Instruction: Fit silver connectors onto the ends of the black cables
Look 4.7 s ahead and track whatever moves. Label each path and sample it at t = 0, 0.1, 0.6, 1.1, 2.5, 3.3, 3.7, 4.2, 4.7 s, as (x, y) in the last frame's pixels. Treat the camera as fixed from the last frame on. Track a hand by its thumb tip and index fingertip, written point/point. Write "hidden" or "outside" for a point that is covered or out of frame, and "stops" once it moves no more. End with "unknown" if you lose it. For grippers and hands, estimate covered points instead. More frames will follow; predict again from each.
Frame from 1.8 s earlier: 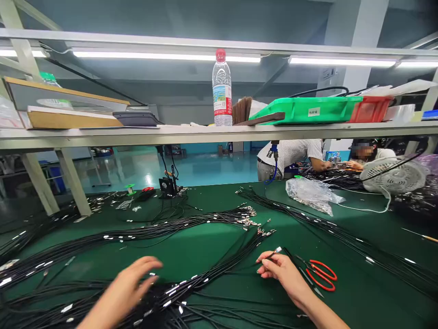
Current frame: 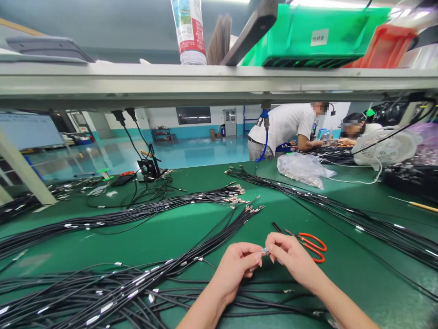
black cable with silver connector: (164, 276) (164, 275) (164, 278) (174, 262) hidden hidden hidden hidden hidden
left hand: (265, 255)/(266, 261) (265, 255)/(266, 260) (264, 256)/(261, 265) (249, 249)/(256, 245) (227, 247)/(232, 247) (266, 254)/(269, 266) (269, 255)/(265, 260) (263, 254)/(267, 262) (242, 258)/(242, 264)
right hand: (267, 246)/(273, 257) (267, 246)/(274, 257) (266, 247)/(273, 258) (281, 232)/(283, 243) (260, 277)/(266, 285) (264, 239)/(269, 255) (264, 244)/(268, 261) (264, 241)/(270, 259) (293, 219)/(296, 230)

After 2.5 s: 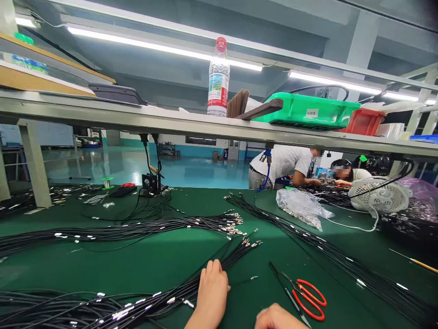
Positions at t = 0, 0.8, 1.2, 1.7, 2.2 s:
left hand: (222, 285)/(227, 285) (265, 299)/(267, 314) (268, 299)/(264, 307) (262, 298)/(266, 309) (238, 300)/(237, 309)
right hand: (256, 328)/outside (264, 280)/(268, 300) (263, 286)/(266, 307) (264, 282)/(269, 305) (294, 261)/(296, 275)

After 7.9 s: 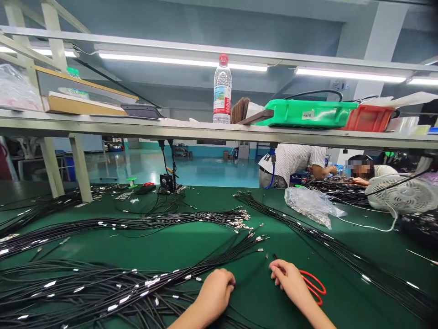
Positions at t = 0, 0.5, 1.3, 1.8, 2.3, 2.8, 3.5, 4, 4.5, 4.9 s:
black cable with silver connector: (198, 280) (209, 283) (212, 278) (215, 277) (216, 278) (215, 277) (215, 277) (209, 282) hidden hidden
left hand: (230, 290)/(237, 291) (262, 270)/(266, 277) (283, 281)/(281, 274) (290, 282)/(285, 280) (285, 279)/(284, 283) (283, 277)/(283, 285) (281, 273)/(279, 284) (275, 303)/(274, 310) (234, 264)/(241, 261) (233, 264)/(238, 264)
right hand: (272, 266)/(270, 272) (285, 251)/(281, 252) (285, 256)/(292, 274) (285, 262)/(295, 284) (284, 263)/(296, 284) (283, 262)/(295, 281) (282, 264)/(293, 284) (286, 265)/(284, 264) outside (276, 327)/outside

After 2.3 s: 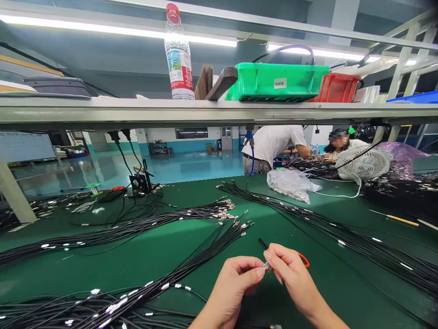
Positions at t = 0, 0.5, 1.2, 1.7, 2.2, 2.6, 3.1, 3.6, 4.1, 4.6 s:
black cable with silver connector: hidden hidden hidden hidden (174, 279) (175, 278) (206, 270) (204, 271) (187, 288) (186, 289)
left hand: (267, 270)/(267, 274) (265, 268)/(265, 277) (262, 266)/(261, 278) (260, 295)/(259, 303) (217, 261)/(224, 255) (216, 261)/(221, 259) (225, 260)/(230, 264) (231, 264)/(235, 263) (251, 265)/(255, 273) (253, 263)/(253, 275)
right hand: (265, 252)/(279, 272) (265, 251)/(278, 269) (263, 254)/(276, 273) (269, 251)/(268, 250) (263, 324)/outside (263, 319)/outside (264, 252)/(258, 238) (260, 251)/(258, 251) (256, 255)/(262, 265) (259, 250)/(265, 270)

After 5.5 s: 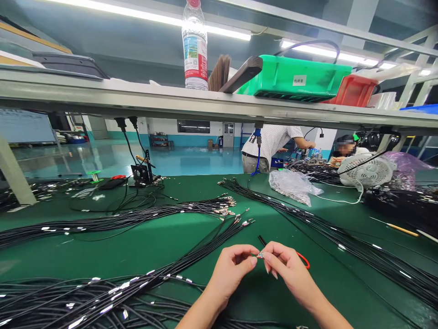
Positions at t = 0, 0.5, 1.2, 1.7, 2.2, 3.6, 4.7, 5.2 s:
black cable with silver connector: hidden hidden hidden hidden (163, 273) (187, 282) stops
left hand: (261, 261)/(261, 256) (259, 257)/(259, 262) (244, 266)/(249, 264) (227, 260)/(228, 252) (202, 239)/(206, 240) (248, 253)/(249, 268) (264, 255)/(266, 269) (270, 264)/(269, 263)
right hand: (263, 252)/(264, 264) (262, 253)/(264, 265) (271, 247)/(274, 255) unknown

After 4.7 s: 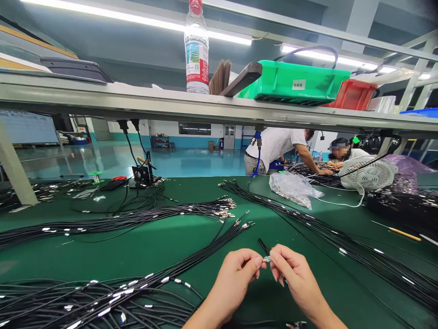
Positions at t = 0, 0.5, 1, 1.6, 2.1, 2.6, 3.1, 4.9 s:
left hand: (264, 258)/(266, 273) (270, 267)/(268, 267) (270, 269)/(268, 267) (269, 273)/(268, 270) (265, 271)/(268, 270) (264, 273)/(269, 275) (264, 272)/(267, 276) (213, 244)/(211, 241)
right hand: (271, 252)/(273, 270) (268, 255)/(277, 277) (270, 255)/(276, 276) (270, 260)/(277, 281) (269, 257)/(275, 279) (268, 255)/(270, 273) (269, 258)/(271, 276) unknown

